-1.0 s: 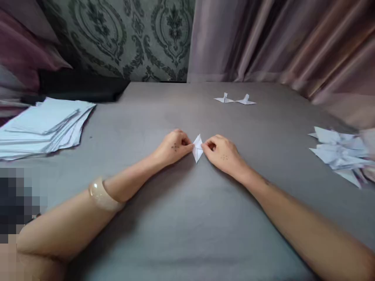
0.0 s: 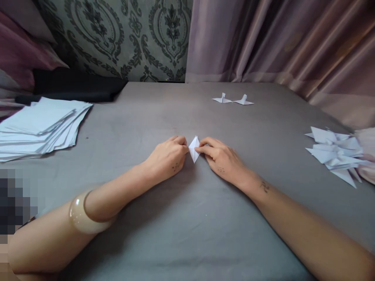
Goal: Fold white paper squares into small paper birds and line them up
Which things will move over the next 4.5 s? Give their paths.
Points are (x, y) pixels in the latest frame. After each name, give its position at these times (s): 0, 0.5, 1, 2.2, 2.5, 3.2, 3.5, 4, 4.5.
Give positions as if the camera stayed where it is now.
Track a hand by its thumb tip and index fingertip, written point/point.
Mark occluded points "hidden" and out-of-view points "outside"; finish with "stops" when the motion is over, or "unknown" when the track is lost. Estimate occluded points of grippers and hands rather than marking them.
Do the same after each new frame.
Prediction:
folded white paper bird: (195, 149) (196, 149) (197, 147) (202, 149) (200, 152) (201, 146) stops
left hand: (182, 153)/(187, 158) (186, 153)/(193, 154) (200, 155)/(195, 151) (201, 144)/(197, 153) (196, 148)/(192, 154) (195, 152)/(196, 153) (195, 149)/(195, 153) (195, 149)/(193, 152) (194, 148)/(198, 153)
right hand: (205, 152)/(194, 152) (209, 152)/(197, 151) (212, 152)/(199, 152) (206, 143)/(207, 142) (205, 149)/(204, 149) (208, 153)/(205, 154) (207, 150)/(206, 154) (207, 149)/(207, 154) (207, 149)/(202, 151)

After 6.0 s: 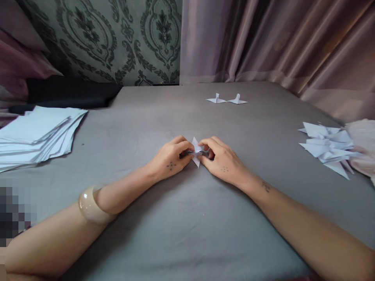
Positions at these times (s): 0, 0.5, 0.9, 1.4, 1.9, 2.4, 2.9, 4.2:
left hand: (192, 155)/(194, 153) (189, 149)/(190, 153) (190, 148)/(188, 152) (190, 147)/(187, 152) (189, 149)/(186, 153) (175, 145)/(183, 139) (190, 151)/(188, 149) (190, 151)/(187, 151)
right hand: (201, 156)/(199, 148) (199, 150)/(198, 153) (197, 148)/(198, 153) (196, 148)/(198, 152) (197, 148)/(197, 152) (210, 149)/(201, 141) (199, 152)/(198, 151) (199, 148)/(196, 151)

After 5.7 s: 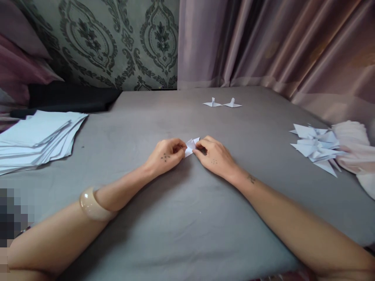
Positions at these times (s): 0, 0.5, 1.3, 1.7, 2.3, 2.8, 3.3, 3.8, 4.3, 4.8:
left hand: (184, 151)/(187, 151) (187, 153)/(188, 150) (190, 150)/(188, 152) (190, 149)/(189, 153) (191, 151)/(191, 152) (194, 151)/(193, 152) stops

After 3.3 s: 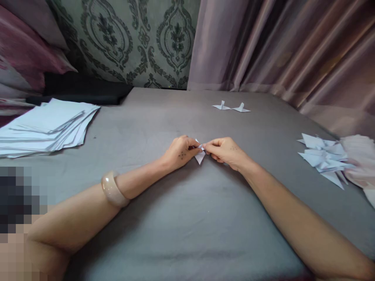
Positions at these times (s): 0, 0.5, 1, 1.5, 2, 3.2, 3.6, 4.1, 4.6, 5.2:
folded white paper bird: (200, 152) (200, 153) (201, 153) (201, 154) (193, 144) (194, 142) (196, 143) (197, 148) stops
left hand: (200, 149)/(202, 152) (201, 150)/(203, 152) (202, 149)/(204, 152) (202, 149)/(204, 152) (194, 138)/(193, 143) (185, 143)/(187, 142) (191, 146)/(188, 139) (197, 145)/(196, 145) stops
right hand: (202, 147)/(206, 153) (202, 148)/(207, 153) (205, 150)/(210, 153) (205, 149)/(211, 152) (205, 144)/(210, 147) (209, 144)/(208, 146) (203, 148)/(202, 144) (202, 148)/(200, 147) (203, 146)/(200, 145) (197, 142)/(199, 148)

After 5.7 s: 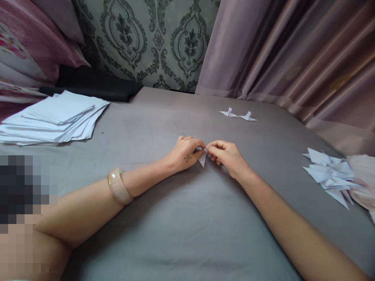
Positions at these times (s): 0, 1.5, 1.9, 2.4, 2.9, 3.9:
folded white paper bird: (203, 157) (204, 156) (203, 156) (202, 156) (203, 150) (199, 149)
left hand: (202, 151)/(205, 151) (205, 150)/(207, 154) (205, 150)/(207, 153) (205, 149)/(206, 153) (198, 151)/(201, 138) (189, 148)/(199, 150)
right hand: (208, 148)/(206, 150) (207, 150)/(212, 153) (207, 150)/(212, 153) (208, 150)/(207, 152) (213, 152)/(210, 145) (199, 154)/(199, 153)

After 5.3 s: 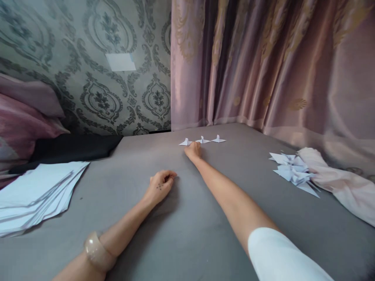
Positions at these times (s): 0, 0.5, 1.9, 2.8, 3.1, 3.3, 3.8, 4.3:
white paper square: (35, 184) (35, 184) (35, 184) (33, 191) (32, 190) (25, 187) (100, 145) (182, 179)
left hand: (172, 177)/(177, 177) (164, 175)/(169, 173) (46, 183)/(36, 179) (54, 186)/(43, 186) (48, 184)/(39, 186) (38, 182)/(34, 183) (93, 152)/(96, 147) (178, 179)/(179, 184)
right hand: (188, 147)/(190, 146) (193, 162)/(190, 160) (194, 160)/(191, 160) (195, 161)/(192, 160) (195, 161)/(192, 160) (195, 161)/(192, 160) (191, 159)/(189, 158) (188, 176)/(191, 181)

